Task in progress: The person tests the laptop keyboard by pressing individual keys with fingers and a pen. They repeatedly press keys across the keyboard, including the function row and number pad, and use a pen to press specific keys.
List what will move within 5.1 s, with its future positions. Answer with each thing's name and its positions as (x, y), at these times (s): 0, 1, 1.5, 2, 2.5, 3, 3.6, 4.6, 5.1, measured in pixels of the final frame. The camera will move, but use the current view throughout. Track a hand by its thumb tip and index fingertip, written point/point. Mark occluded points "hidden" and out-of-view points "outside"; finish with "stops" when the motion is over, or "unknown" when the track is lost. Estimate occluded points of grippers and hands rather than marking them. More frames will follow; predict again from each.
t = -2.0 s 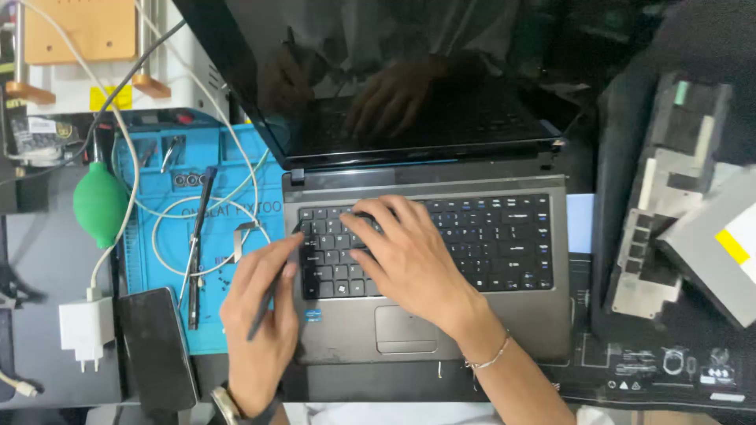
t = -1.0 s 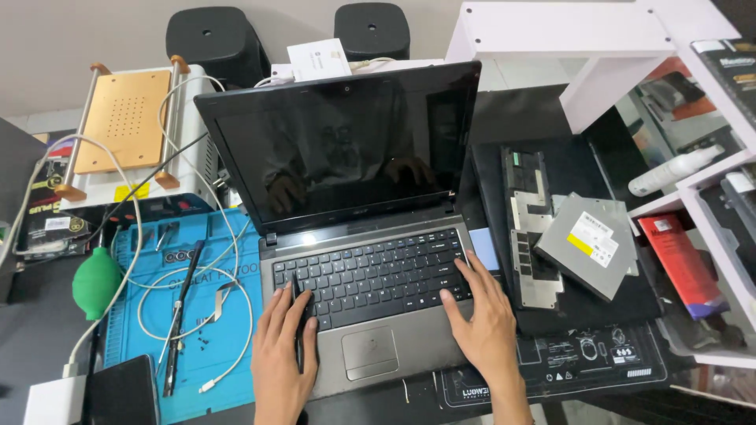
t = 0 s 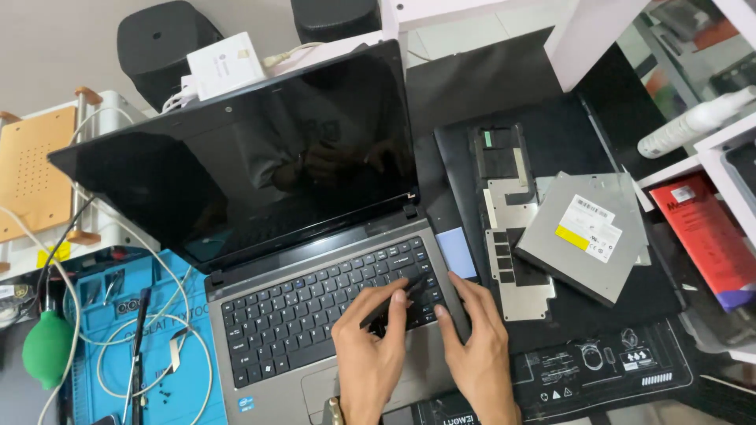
black pen-like pry tool: (389, 302) (393, 274) (385, 286) (387, 352) hidden hidden (306, 342) (309, 302) (310, 305)
left hand: (399, 294)/(403, 283) (415, 267)/(417, 270) (403, 277)/(410, 279) (391, 351)/(396, 310) (390, 365)/(387, 322) (376, 373)/(373, 334) (322, 363)/(316, 341) (322, 331)/(318, 313) (322, 333)/(317, 312)
right hand: (441, 306)/(455, 273) (449, 313)/(461, 274) (449, 315)/(460, 277) (418, 328)/(428, 273) (404, 321)/(411, 267) (379, 306)/(376, 265) (369, 299)/(359, 277) (359, 302)/(369, 277) (366, 303)/(365, 279)

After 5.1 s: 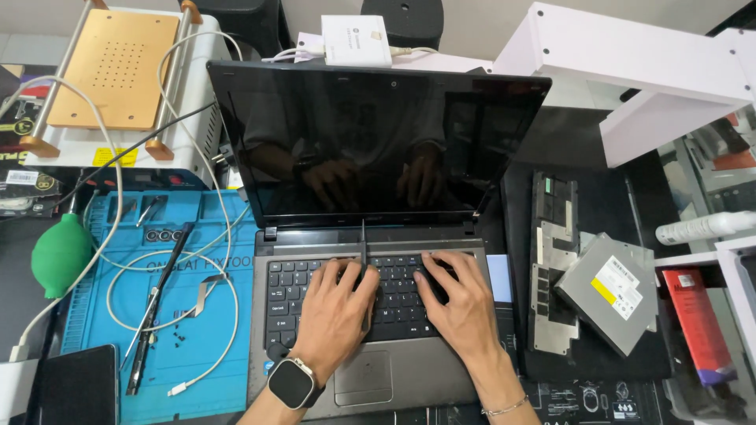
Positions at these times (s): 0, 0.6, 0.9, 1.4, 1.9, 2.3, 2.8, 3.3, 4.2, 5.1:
black pen-like pry tool: (365, 264) (364, 270) (365, 271) (367, 270) (367, 281) (368, 273) (371, 273) (412, 354) (473, 327) (458, 318)
left hand: (368, 294)/(372, 273) (371, 295)/(372, 276) (378, 290)/(374, 275) (386, 294)/(374, 283) (382, 304)/(375, 288) (382, 302)/(377, 283) (386, 295)/(385, 276) (432, 341)/(438, 316) (484, 334)/(485, 323) (475, 324)/(478, 319)
right hand: (420, 277)/(425, 255) (420, 283)/(425, 255) (409, 287)/(410, 255) (394, 297)/(405, 258) (395, 301)/(408, 253) (397, 300)/(408, 251) (419, 309)/(427, 259) (487, 342)/(507, 302) (488, 343)/(519, 309) (486, 344)/(516, 312)

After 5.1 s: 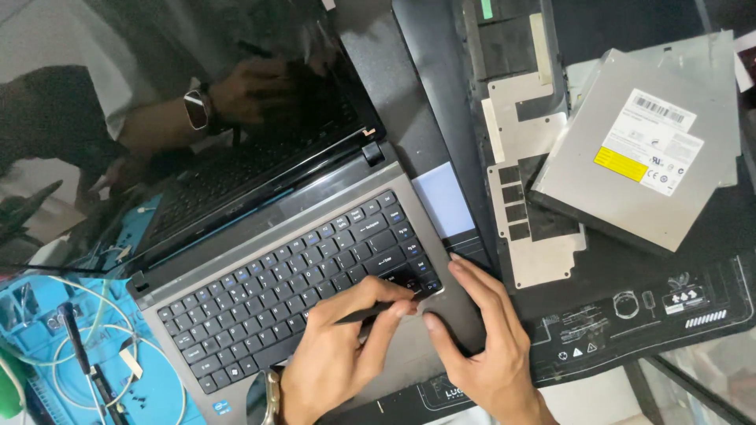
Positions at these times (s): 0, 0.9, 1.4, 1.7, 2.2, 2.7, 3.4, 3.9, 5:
black pen-like pry tool: (373, 311) (377, 306) (379, 303) (427, 366) (427, 387) (375, 335) (365, 341) (406, 233) (312, 306)
left hand: (399, 309)/(404, 298) (424, 339)/(423, 319) (406, 297)/(405, 298) (436, 340)/(434, 316) (426, 361)/(431, 328) (381, 327)/(404, 287) (378, 287)/(393, 269) (390, 248)/(406, 238) (312, 283)/(313, 246)
right hand: (431, 313)/(459, 263) (435, 318)/(454, 265) (428, 312)/(455, 263) (443, 314)/(454, 262) (440, 314)/(457, 263) (431, 310)/(457, 261) (430, 308)/(454, 264) (430, 307)/(454, 264) (347, 281)/(341, 227)

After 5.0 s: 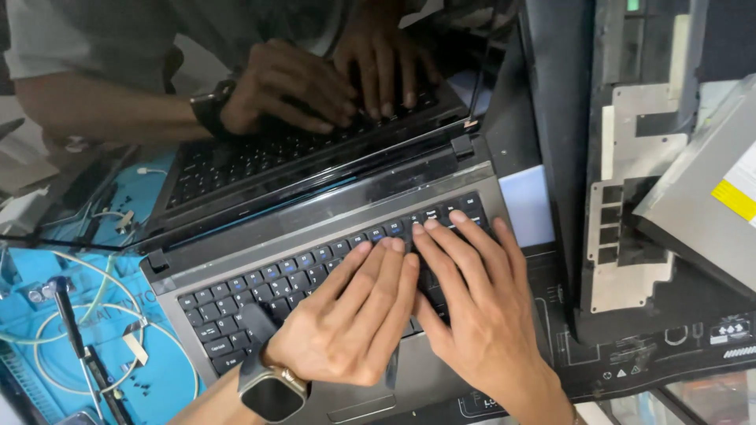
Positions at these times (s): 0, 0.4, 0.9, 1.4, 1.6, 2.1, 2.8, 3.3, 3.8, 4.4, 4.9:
black pen-like pry tool: (397, 319) (392, 316) (367, 311) (344, 320) (350, 319) (378, 334) (344, 254) (395, 319) (404, 327) (369, 319) (346, 302)
left hand: (393, 292)/(403, 253) (393, 290)/(393, 253) (384, 289)/(374, 258) (367, 297)/(361, 265) (374, 296)/(368, 261) (385, 286)/(383, 255) (368, 254)/(374, 244) (384, 298)/(391, 264) (393, 313)/(391, 266) (376, 296)/(385, 264) (373, 284)/(383, 262)
right hand: (412, 289)/(419, 232) (410, 290)/(420, 236) (412, 290)/(419, 243) (408, 289)/(415, 236) (407, 287)/(413, 236) (411, 287)/(410, 233) (417, 268)/(407, 234) (427, 265)/(416, 240) (424, 261)/(427, 251) (416, 257)/(413, 236) (419, 263)/(416, 240)

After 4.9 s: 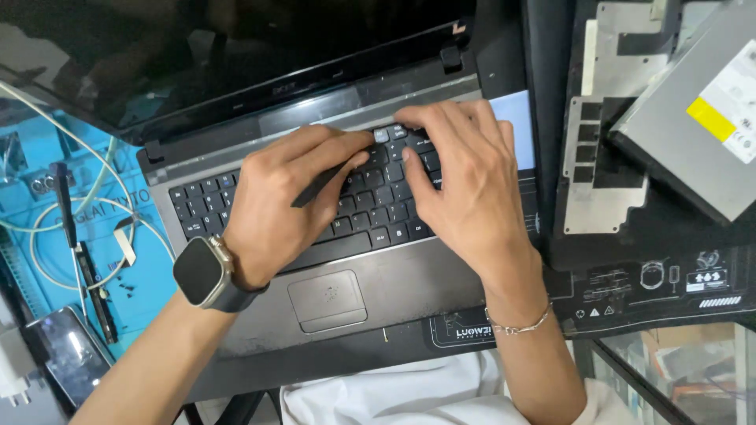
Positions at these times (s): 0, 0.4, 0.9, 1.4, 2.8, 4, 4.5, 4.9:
black pen-like pry tool: (331, 175) (285, 205) (279, 192) (291, 164) (273, 152) (279, 172) (276, 174) (306, 188)
left hand: (358, 163)/(369, 136) (326, 179)/(328, 156) (308, 191)/(301, 159) (311, 166)/(302, 140) (299, 150)/(303, 135) (263, 205)/(271, 185) (270, 191)/(269, 179) (304, 218)/(293, 213)
right hand: (406, 151)/(404, 118) (584, 351)/(651, 338) (535, 235)/(514, 186) (414, 146)/(411, 96) (400, 172)/(391, 134) (369, 179)/(346, 144) (363, 175)/(336, 142) (364, 172)/(336, 141)

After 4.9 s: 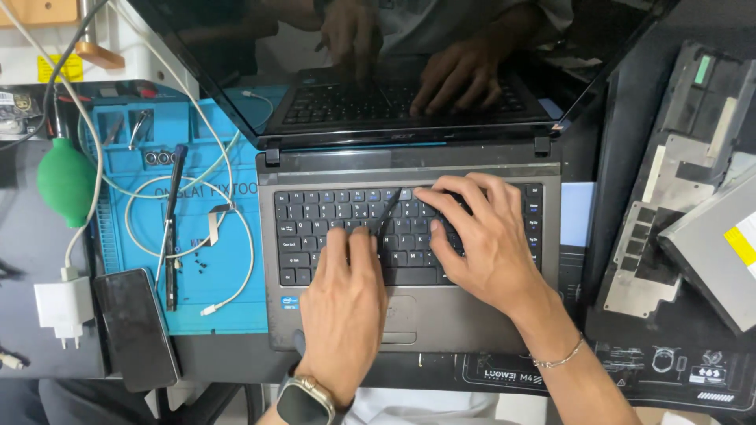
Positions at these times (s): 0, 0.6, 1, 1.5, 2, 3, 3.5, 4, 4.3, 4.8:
black pen-like pry tool: (382, 227) (385, 228) (381, 228) (384, 215) (392, 215) (391, 214) (394, 213) (394, 212) (392, 211) (319, 208)
left hand: (374, 253)/(365, 246) (376, 250)/(371, 240) (373, 244)/(367, 240) (378, 223)/(364, 237) (393, 224)/(384, 236) (385, 220)/(385, 233) (388, 218)/(385, 230) (389, 220)/(386, 229) (388, 221)/(384, 229) (307, 229)/(303, 222)
right hand: (436, 224)/(421, 193) (438, 225)/(423, 190) (438, 227)/(423, 190) (438, 226)/(423, 189) (438, 228)/(424, 194) (422, 230)/(421, 198) (420, 229)/(407, 192) (421, 230)/(404, 189) (423, 233)/(403, 189) (426, 231)/(409, 186)

